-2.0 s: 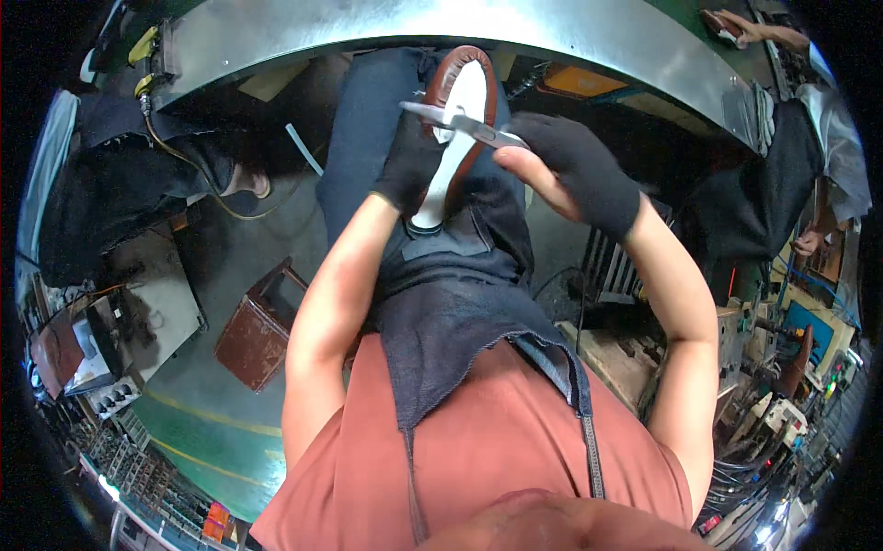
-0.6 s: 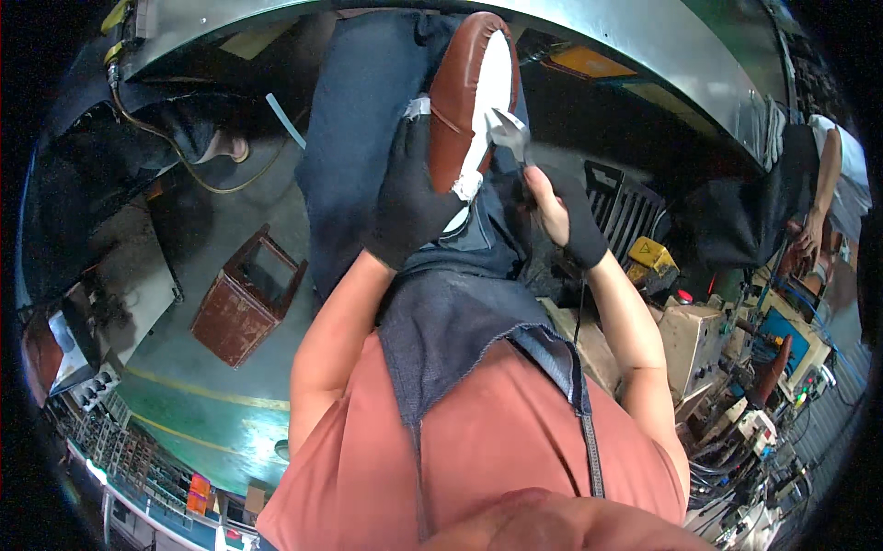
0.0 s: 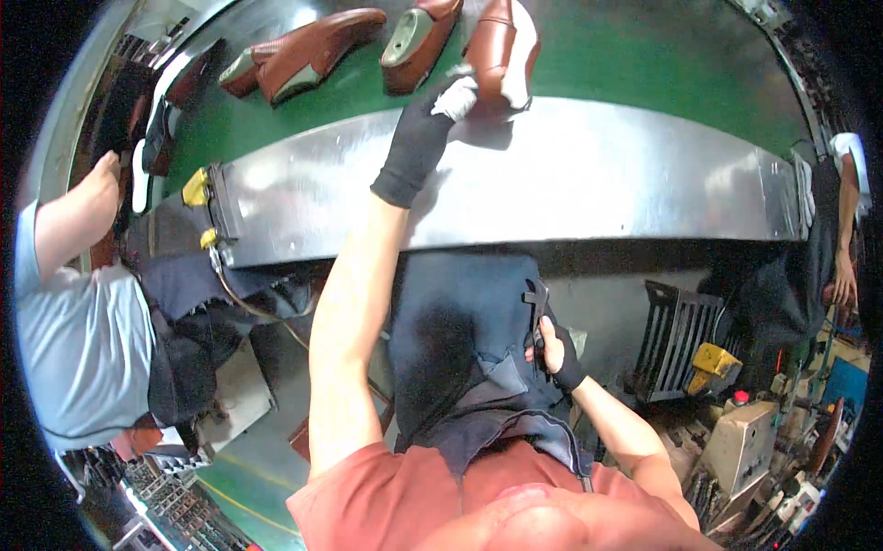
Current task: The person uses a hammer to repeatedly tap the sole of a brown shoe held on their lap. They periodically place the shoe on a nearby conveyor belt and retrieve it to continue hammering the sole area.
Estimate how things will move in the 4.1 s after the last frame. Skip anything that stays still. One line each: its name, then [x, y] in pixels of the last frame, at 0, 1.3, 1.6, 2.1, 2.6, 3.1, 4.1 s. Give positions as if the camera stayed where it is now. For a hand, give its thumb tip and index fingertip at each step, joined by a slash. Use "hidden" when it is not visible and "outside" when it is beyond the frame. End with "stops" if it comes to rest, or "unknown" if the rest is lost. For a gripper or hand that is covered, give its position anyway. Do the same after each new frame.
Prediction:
metal hammer-head lasting pliers: [538, 306] [570, 337] [500, 385] [520, 414] [536, 438] [549, 457] [506, 320]
brown leather shoe with white sole: [502, 52] [602, 100] hidden hidden hidden hidden hidden
brown leather shoe with white sole: [419, 41] [454, 411] [482, 424] [473, 456] [483, 457] [504, 435] [483, 371]
left hand: [469, 99]/[464, 79] [437, 343]/[440, 318] [474, 324]/[507, 329] [488, 444]/[486, 407] [516, 475]/[480, 425] [494, 436]/[490, 410] [481, 359]/[464, 332]
right hand: [545, 316]/[529, 340] [578, 364]/[553, 374] [519, 392]/[489, 393] [491, 436]/[487, 420] [523, 470]/[519, 447] [547, 461]/[558, 443] [518, 341]/[541, 342]

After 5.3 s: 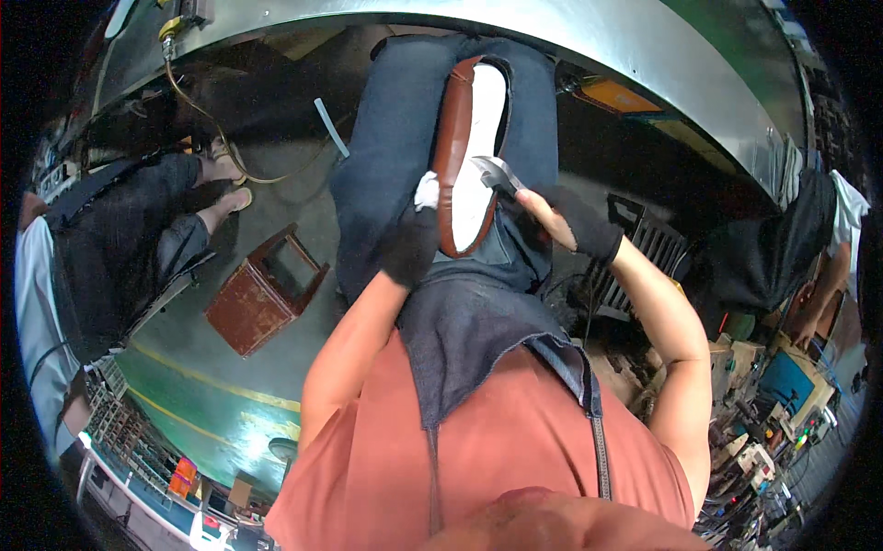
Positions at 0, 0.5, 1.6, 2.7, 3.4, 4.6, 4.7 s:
metal hammer-head lasting pliers: [505, 182] [491, 196] [502, 171] [550, 131] [527, 194] [513, 136] [520, 141]
brown leather shoe with white sole: [470, 156] [468, 153] [479, 135] [493, 146] [505, 39] hidden hidden
left hand: [436, 191]/[445, 180] [474, 223]/[441, 172] [480, 180]/[462, 139] [480, 148]/[481, 133] [521, 22]/[507, 1] outside outside
right hand: [520, 193]/[530, 221] [504, 209]/[516, 221] [523, 177]/[540, 178] [568, 162]/[582, 172] [534, 210]/[507, 232] [526, 151]/[508, 154] [535, 156]/[511, 159]

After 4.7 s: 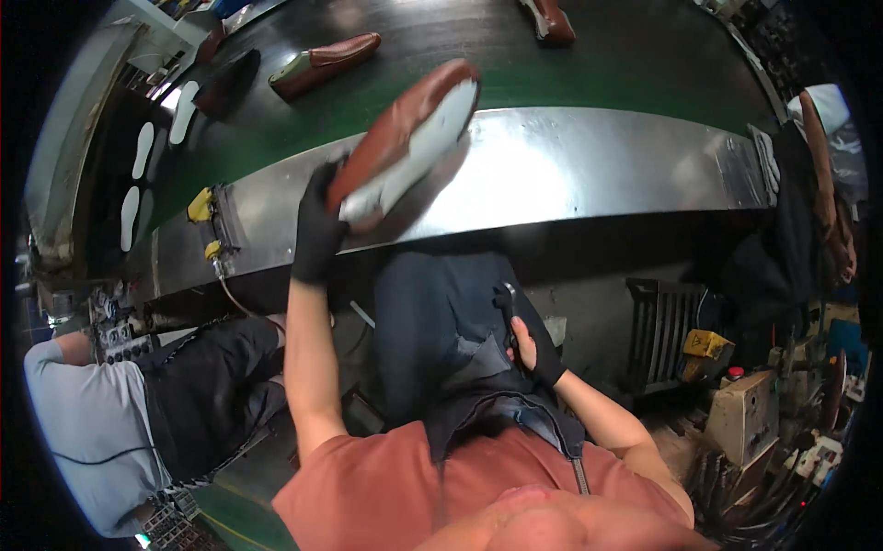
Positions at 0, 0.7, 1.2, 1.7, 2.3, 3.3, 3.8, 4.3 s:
metal hammer-head lasting pliers: [506, 304] [470, 330] [480, 377] [544, 421] [524, 366] [481, 317] [449, 306] [495, 341]
brown leather shoe with white sole: [407, 143] [449, 369] [442, 381] [482, 397] [465, 401] [469, 344] [460, 332] [469, 316]
left hand: [362, 196]/[344, 161] [402, 280]/[452, 285] [465, 371]/[435, 317] [489, 410]/[467, 372] [482, 421]/[467, 389] [459, 345]/[449, 321] [455, 299]/[437, 280] [469, 349]/[465, 337]
right hand: [519, 315]/[506, 318] [487, 339]/[468, 327] [472, 398]/[454, 382] [536, 430]/[536, 406] [533, 420]/[521, 384] [494, 329]/[518, 324] [479, 329]/[499, 318] [508, 355]/[527, 361]

